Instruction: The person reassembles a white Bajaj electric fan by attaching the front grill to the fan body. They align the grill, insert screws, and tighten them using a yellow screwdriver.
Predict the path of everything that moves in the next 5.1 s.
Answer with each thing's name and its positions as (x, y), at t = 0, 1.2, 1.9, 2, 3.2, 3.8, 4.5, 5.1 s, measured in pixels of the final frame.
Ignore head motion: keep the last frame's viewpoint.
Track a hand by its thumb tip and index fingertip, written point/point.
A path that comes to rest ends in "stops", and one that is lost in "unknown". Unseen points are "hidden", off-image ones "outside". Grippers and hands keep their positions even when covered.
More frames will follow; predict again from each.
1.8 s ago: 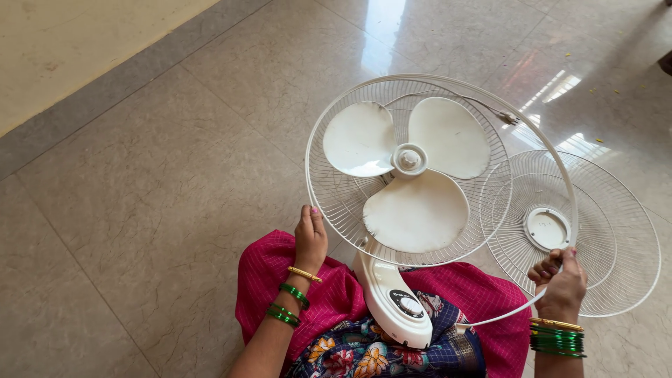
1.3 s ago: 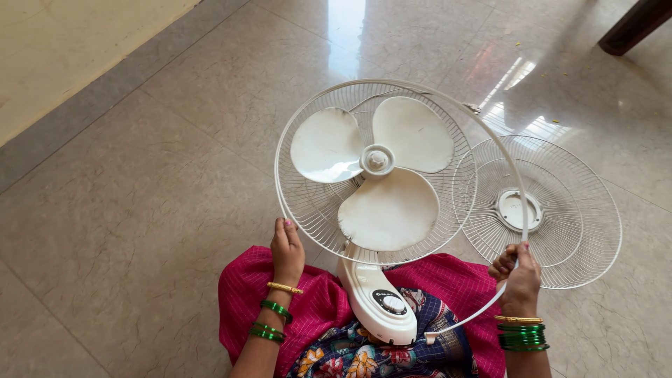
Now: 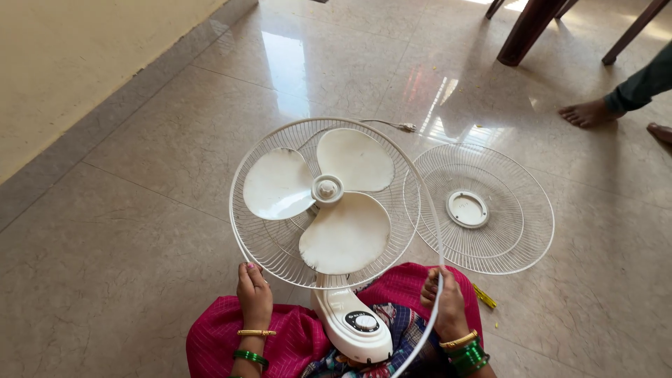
white plastic rim ring: (357, 123) (320, 114) (307, 117) (306, 118) stops
left hand: (252, 264)/(262, 271) (271, 284)/(281, 290) (298, 286)/(304, 294) (300, 286)/(307, 294) (320, 287)/(330, 298) (325, 286)/(335, 297) stops
right hand: (444, 267)/(431, 279) (418, 237)/(412, 245) (410, 234)/(408, 241) (407, 239)/(408, 245) (375, 275)/(375, 276) (366, 282)/(364, 280) (369, 282)/(366, 280) (364, 286)/(364, 284)

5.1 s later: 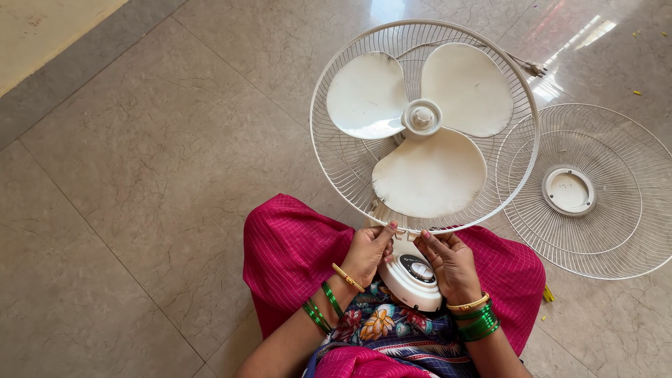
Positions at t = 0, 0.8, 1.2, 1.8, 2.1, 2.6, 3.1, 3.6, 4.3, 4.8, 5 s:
small metal screw: hidden hidden hidden hidden hidden (425, 245) (418, 240) (419, 237) (415, 239) stops
left hand: (394, 224)/(397, 241) (392, 222)/(397, 238) (391, 221)/(413, 236) (389, 221)/(409, 234) stops
right hand: (429, 236)/(429, 234) (427, 235)/(426, 234) (427, 235)/(424, 236) (452, 242)/(448, 231) (463, 257)/(458, 244) (431, 253)/(433, 241) (419, 248)/(423, 239) (427, 240)/(427, 232) (421, 242)/(421, 235) stops

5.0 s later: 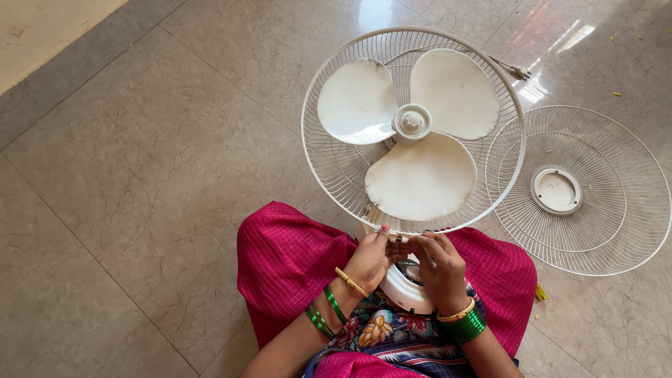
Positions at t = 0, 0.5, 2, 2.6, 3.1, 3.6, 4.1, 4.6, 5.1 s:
left hand: (383, 225)/(404, 236) (384, 226)/(403, 237) (386, 228)/(401, 242) (386, 228)/(403, 241) (387, 226)/(402, 243) (386, 223)/(400, 239) (379, 219)/(401, 235) (373, 211)/(403, 237) (371, 232)/(385, 236)
right hand: (417, 246)/(414, 236) (416, 246)/(414, 237) (398, 256)/(411, 230) (395, 247)/(403, 235) (411, 249)/(408, 232) (412, 247)/(395, 229) (412, 241)/(389, 225) stops

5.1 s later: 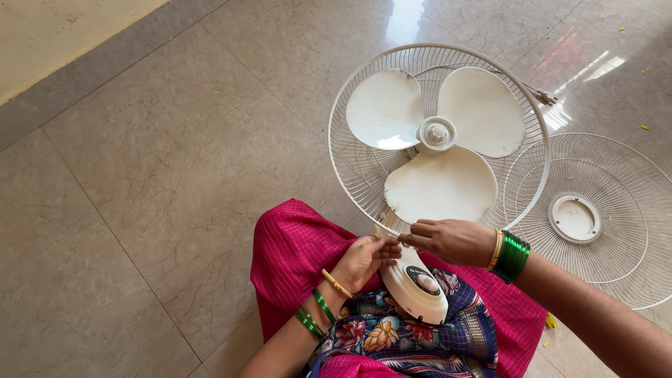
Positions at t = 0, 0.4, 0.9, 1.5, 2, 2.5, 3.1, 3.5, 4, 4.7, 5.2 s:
white plastic rim ring: (443, 44) (439, 43) (439, 42) (441, 42) (440, 41) (438, 41) (440, 41) (453, 46) (465, 47) (462, 48) (456, 47)
left hand: (382, 237)/(395, 243) (398, 243)/(400, 242) (401, 240)/(401, 243) (396, 239)/(397, 242) (368, 236)/(379, 232) (383, 237)/(386, 238) (391, 240)/(396, 236) stops

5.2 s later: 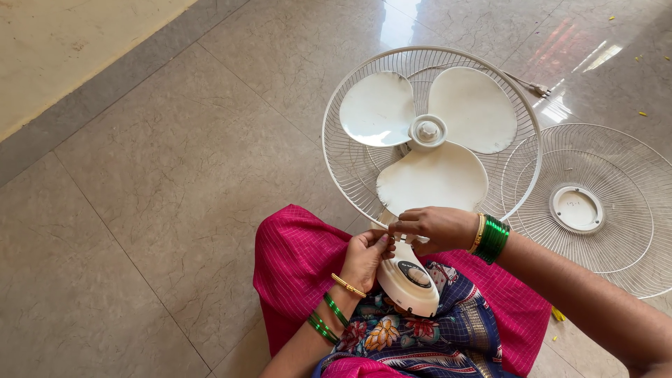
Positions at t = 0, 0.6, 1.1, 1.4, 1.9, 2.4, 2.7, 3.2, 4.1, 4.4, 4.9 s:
white electric fan body: (427, 158) (427, 156) (423, 155) (421, 141) (424, 145) (426, 148) (426, 148) (426, 150) stops
white plastic rim ring: (436, 47) (434, 45) (433, 46) (395, 227) (470, 40) (453, 40) (449, 40) (444, 41) (428, 44) (425, 45) (423, 48)
yellow screwdriver: (558, 314) (558, 314) (558, 314) (558, 314) (565, 304) (480, 270) (451, 258) (444, 254) (437, 243) (428, 244) (440, 249)
right hand: (416, 247)/(388, 230) (417, 247)/(386, 229) (413, 250)/(389, 224) outside/(662, 263) (555, 306)/(562, 295) (489, 285)/(481, 263) (454, 267)/(445, 244) (448, 266)/(440, 244) (440, 248)/(407, 226) (422, 247)/(406, 223) (405, 246)/(397, 222)

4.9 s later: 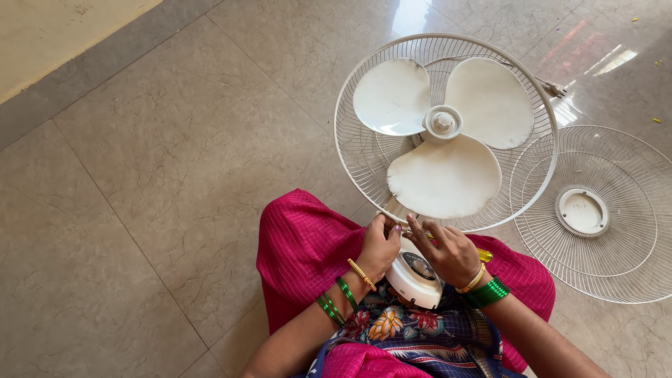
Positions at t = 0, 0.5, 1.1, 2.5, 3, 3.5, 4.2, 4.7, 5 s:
white electric fan body: (442, 148) (443, 148) (444, 149) (445, 147) (447, 142) (447, 143) (471, 138) (500, 158) (504, 150)
white plastic rim ring: (450, 35) (452, 34) (451, 35) (453, 31) (463, 22) (467, 20) (489, 14) (529, 30) (544, 12)
yellow screwdriver: (454, 245) (459, 246) (461, 244) (471, 252) (480, 257) (472, 254) (496, 259) hidden hidden
left hand: (400, 227)/(400, 224) (402, 224)/(401, 225) (368, 224)/(378, 217) (345, 151)/(343, 145) (342, 110)/(351, 98) (349, 118)/(360, 102) (348, 76)/(365, 81) (384, 94)/(394, 80) (382, 89)/(383, 93)
right hand: (414, 240)/(409, 215) (415, 235)/(406, 216) (414, 233)/(407, 214) (422, 241)/(413, 223) (420, 242)/(417, 225) (416, 240)/(412, 221) (431, 232)/(427, 213) (418, 214)/(420, 199) (418, 218)/(422, 205)

